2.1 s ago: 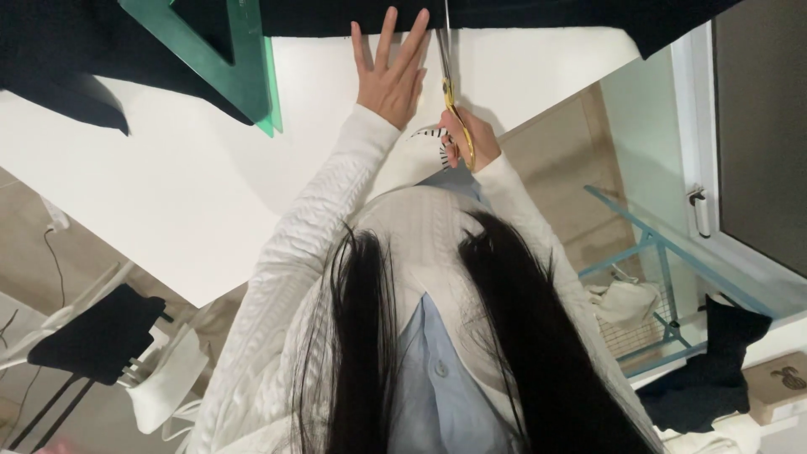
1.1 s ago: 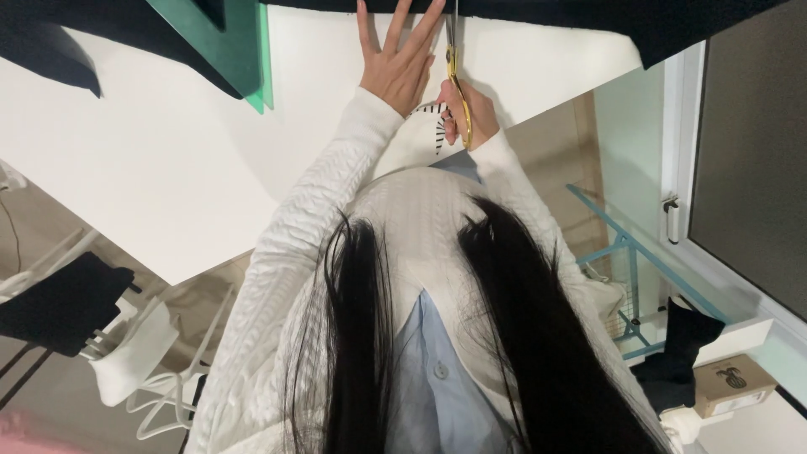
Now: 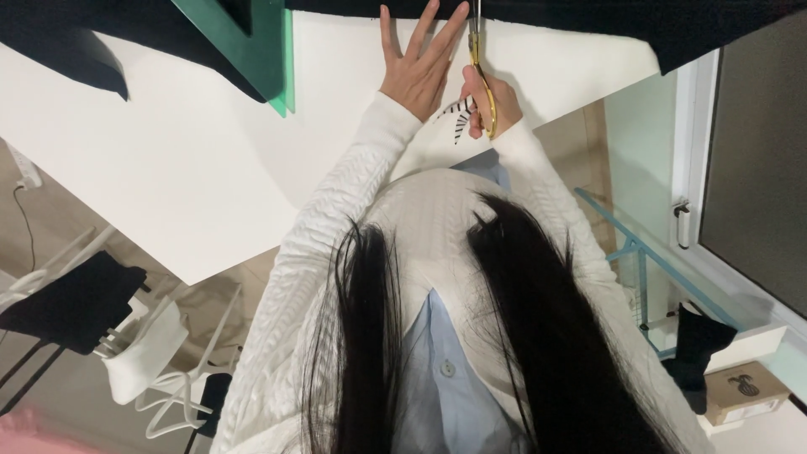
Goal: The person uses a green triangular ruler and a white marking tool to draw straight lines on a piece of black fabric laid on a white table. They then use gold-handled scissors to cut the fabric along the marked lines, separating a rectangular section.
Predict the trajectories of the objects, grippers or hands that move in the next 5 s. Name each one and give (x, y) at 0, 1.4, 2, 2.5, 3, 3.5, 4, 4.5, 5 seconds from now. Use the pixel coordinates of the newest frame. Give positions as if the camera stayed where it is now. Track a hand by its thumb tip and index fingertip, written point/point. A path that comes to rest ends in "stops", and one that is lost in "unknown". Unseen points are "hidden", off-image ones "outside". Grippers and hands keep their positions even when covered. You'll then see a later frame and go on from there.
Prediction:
gold-handled scissors: (475, 50) (481, 3) outside outside outside outside outside outside outside
left hand: (434, 59)/(454, 23) (420, 56)/(460, 15) (434, 48)/(472, 12) (441, 39)/(471, 8) (434, 40)/(471, 3) (442, 32)/(470, 0) (441, 34)/(475, 5) stops
right hand: (470, 67)/(465, 102) (473, 16)/(465, 58) outside/(475, 24) outside/(484, 13) outside/(491, 1) outside outside outside unknown

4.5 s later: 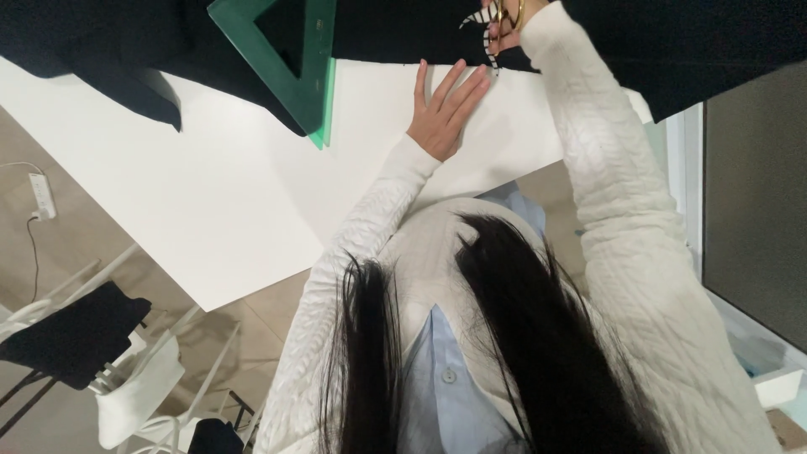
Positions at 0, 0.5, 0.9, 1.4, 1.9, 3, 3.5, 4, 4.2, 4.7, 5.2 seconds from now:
gold-handled scissors: (509, 10) (501, 6) (495, 3) (702, 17) outside hidden outside (713, 11) (642, 36) (539, 11) outside
shaped black fabric panel: (656, 38) (656, 38) (656, 38) (656, 38) (656, 38) outside (667, 3) (594, 56) (594, 56) outside outside
large black fabric remnant: (170, 38) (170, 38) (170, 38) (201, 61) (208, 35) hidden hidden hidden hidden outside outside
left hand: (453, 104)/(487, 78) (454, 104)/(487, 79) (455, 106)/(489, 78) (451, 82)/(457, 47) (217, 41)/(162, 49) (570, 64)/(570, 23) (525, 72)/(513, 44) unknown

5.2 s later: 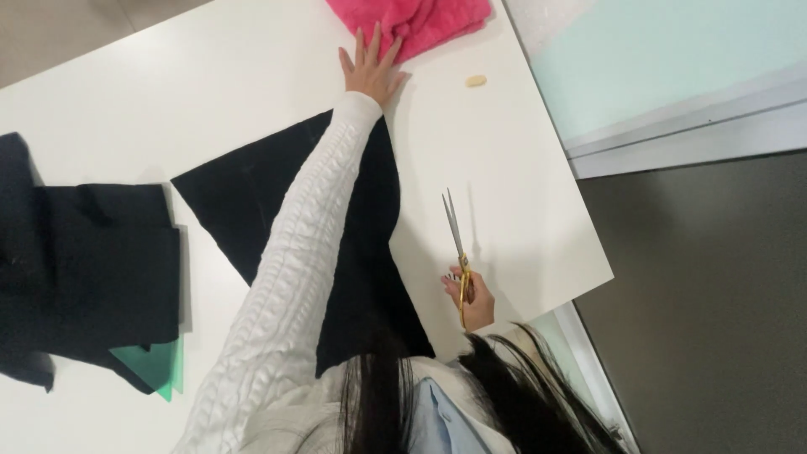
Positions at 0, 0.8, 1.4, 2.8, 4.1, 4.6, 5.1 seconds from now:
gold-handled scissors: (464, 265) (492, 242) (501, 286) (430, 324) (425, 320) (419, 319) (419, 326)
shaped black fabric panel: (353, 227) (364, 178) (418, 220) (447, 261) (436, 266) (428, 270) (433, 265)
pink fluffy cloth: (414, 21) outside hidden hidden hidden hidden hidden
left hand: (408, 76)/(400, 35) (398, 165)/(391, 130) (360, 222)/(333, 207) (412, 287)/(404, 298) (410, 287)/(399, 300) (405, 291)/(389, 305) (403, 291)/(387, 304)
right hand: (450, 286)/(455, 271) (478, 264)/(475, 248) (505, 319)/(501, 322) (428, 351)/(433, 357) (424, 346)/(430, 358) (416, 343)/(426, 359) (415, 349)/(426, 366)

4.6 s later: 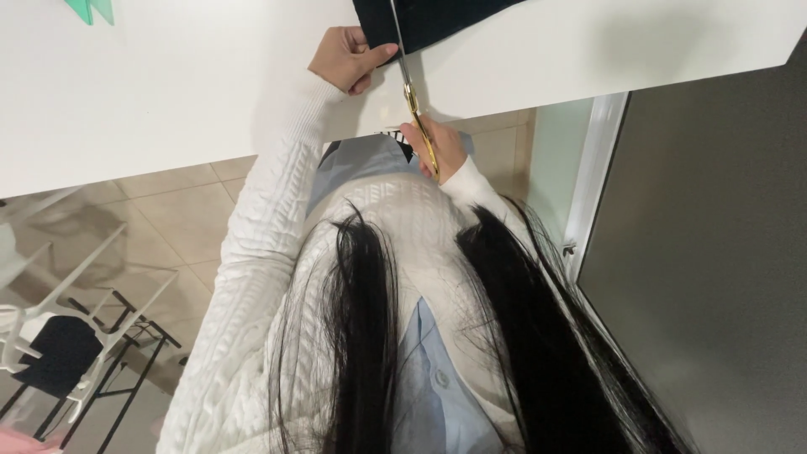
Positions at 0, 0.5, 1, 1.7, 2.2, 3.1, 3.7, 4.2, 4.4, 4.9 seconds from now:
gold-handled scissors: (410, 93) (409, 103) (409, 106) (412, 96) (410, 99) (409, 83) (407, 60) (409, 47) (406, 34) (407, 26)
shaped black fabric panel: (431, 16) (436, 11) (434, 3) (443, 18) (440, 17) outside outside outside outside outside
left hand: (394, 49)/(370, 69) (391, 49)/(368, 66) (383, 47)/(371, 60) (394, 50)/(362, 66) (393, 50)/(365, 68) (395, 49)/(372, 65) (395, 53)/(369, 68) (399, 56)/(371, 71) (399, 60)/(373, 75) (400, 65)/(376, 78)
right hand: (403, 125)/(414, 145) (401, 133)/(412, 153) (407, 139)/(414, 151) (405, 128)/(406, 134) (403, 129)/(413, 148) (402, 109)/(415, 138) (402, 88)/(415, 121) (401, 74)/(413, 111) (401, 61)/(405, 90) (402, 51)/(405, 85)

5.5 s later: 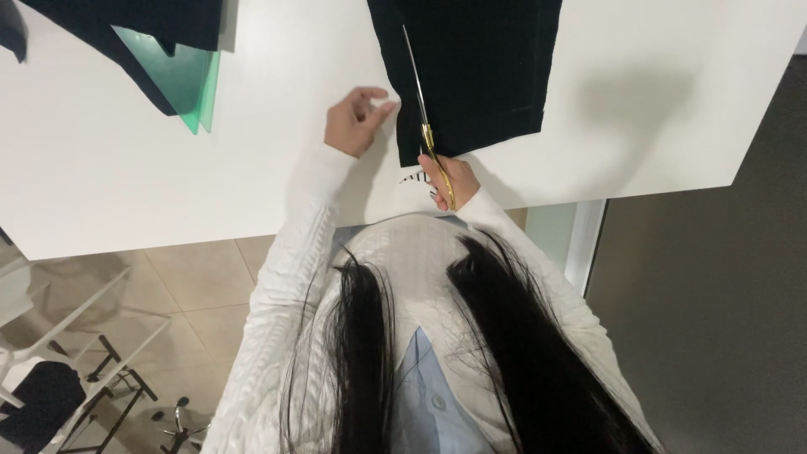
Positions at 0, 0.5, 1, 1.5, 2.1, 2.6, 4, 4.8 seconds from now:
gold-handled scissors: (426, 131) (421, 138) (425, 135) (432, 121) (438, 108) (438, 98) (449, 73) (484, 57)
shaped black fabric panel: (469, 69) (457, 58) (466, 63) (478, 61) (489, 52) (497, 45) (503, 31) (504, 32)
narrow black fabric strip: hidden hidden hidden (413, 119) (411, 114) (408, 109) (415, 113) (315, 89)
left hand: (393, 104)/(385, 100) (400, 83)/(397, 88) (409, 101)/(393, 116) (418, 105)/(387, 121) (421, 111)/(419, 114) (422, 118)/(421, 115) (431, 133)/(427, 133) (304, 96)/(298, 105)
right hand: (421, 156)/(429, 181) (417, 163)/(426, 187) (423, 162)/(427, 180) (433, 149)/(444, 172) (443, 135)/(452, 158) (446, 121)/(453, 145) (459, 99)/(486, 120) (471, 105)/(484, 104)

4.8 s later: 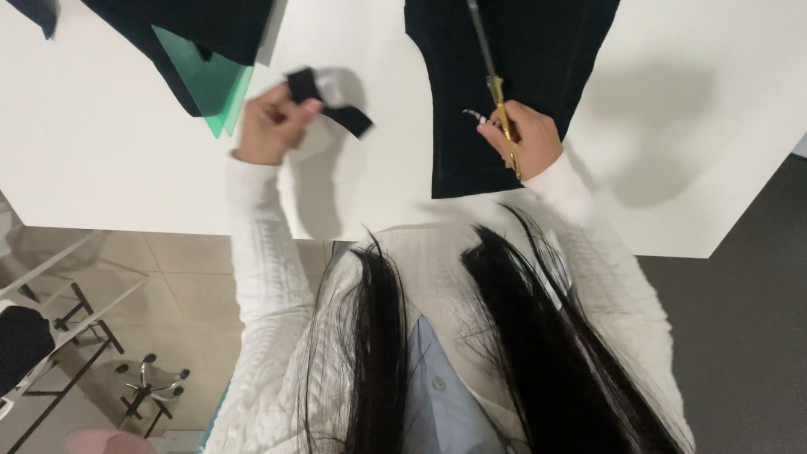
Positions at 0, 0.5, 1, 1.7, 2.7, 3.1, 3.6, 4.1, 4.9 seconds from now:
gold-handled scissors: (496, 91) (522, 158) (581, 120) (506, 214) (452, 198) (453, 195) (459, 192) (457, 178) (456, 161)
shaped black fabric panel: (517, 69) (502, 88) (531, 86) (505, 117) (523, 144) (521, 139) (510, 127) (512, 118) (508, 102)
narrow black fabric strip: (328, 103) (200, 50) (200, 50) hidden hidden hidden hidden hidden hidden
left hand: (315, 108)/(308, 115) (305, 67)/(252, 21) (351, 49)/(365, 19) (374, 151)/(357, 119) (425, 150)/(423, 159) (429, 153)/(426, 162) (429, 151)/(427, 162) (432, 149)/(430, 160) (439, 151)/(436, 161)
right hand: (478, 135)/(490, 135) (516, 181)/(526, 165) (561, 142)/(592, 121) (504, 238)/(510, 239) (449, 225)/(455, 228) (448, 222)/(455, 224) (455, 219)/(465, 223) (456, 205)/(464, 211) (459, 187)/(465, 196)

